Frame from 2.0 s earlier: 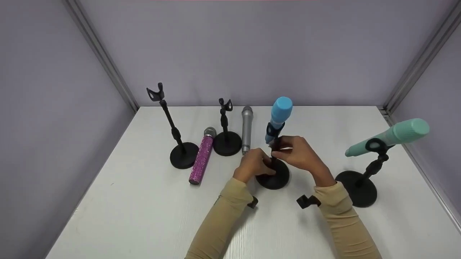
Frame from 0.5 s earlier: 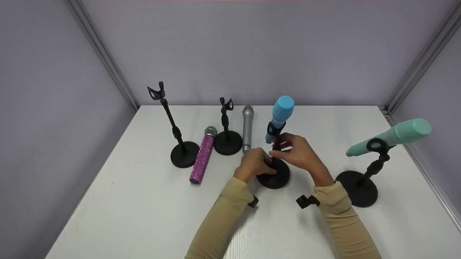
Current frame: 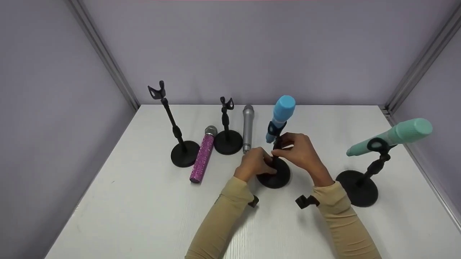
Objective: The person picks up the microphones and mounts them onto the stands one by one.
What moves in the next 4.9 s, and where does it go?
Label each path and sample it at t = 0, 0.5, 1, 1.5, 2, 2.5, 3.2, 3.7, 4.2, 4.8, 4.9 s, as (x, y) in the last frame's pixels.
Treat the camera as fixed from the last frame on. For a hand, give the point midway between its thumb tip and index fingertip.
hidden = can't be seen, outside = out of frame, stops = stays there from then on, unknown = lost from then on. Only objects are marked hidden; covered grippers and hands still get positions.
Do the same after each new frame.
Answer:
blue microphone: (279, 117) (279, 117) (279, 117) (279, 117) (279, 117) (279, 117) (283, 111) (283, 105) (285, 97) stops
right hand: (273, 148) (273, 148) (272, 147) (273, 147) (273, 146) (275, 143) (275, 138) (276, 133) (277, 128) stops

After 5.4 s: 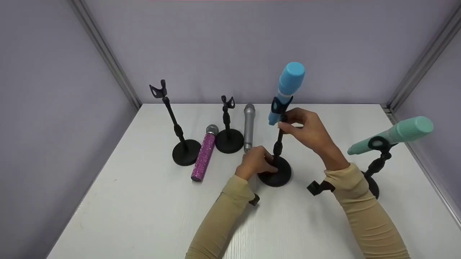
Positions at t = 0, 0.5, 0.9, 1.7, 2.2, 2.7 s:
left hand: (274, 166) (274, 166) (274, 166) (274, 165) (279, 152) (280, 149)

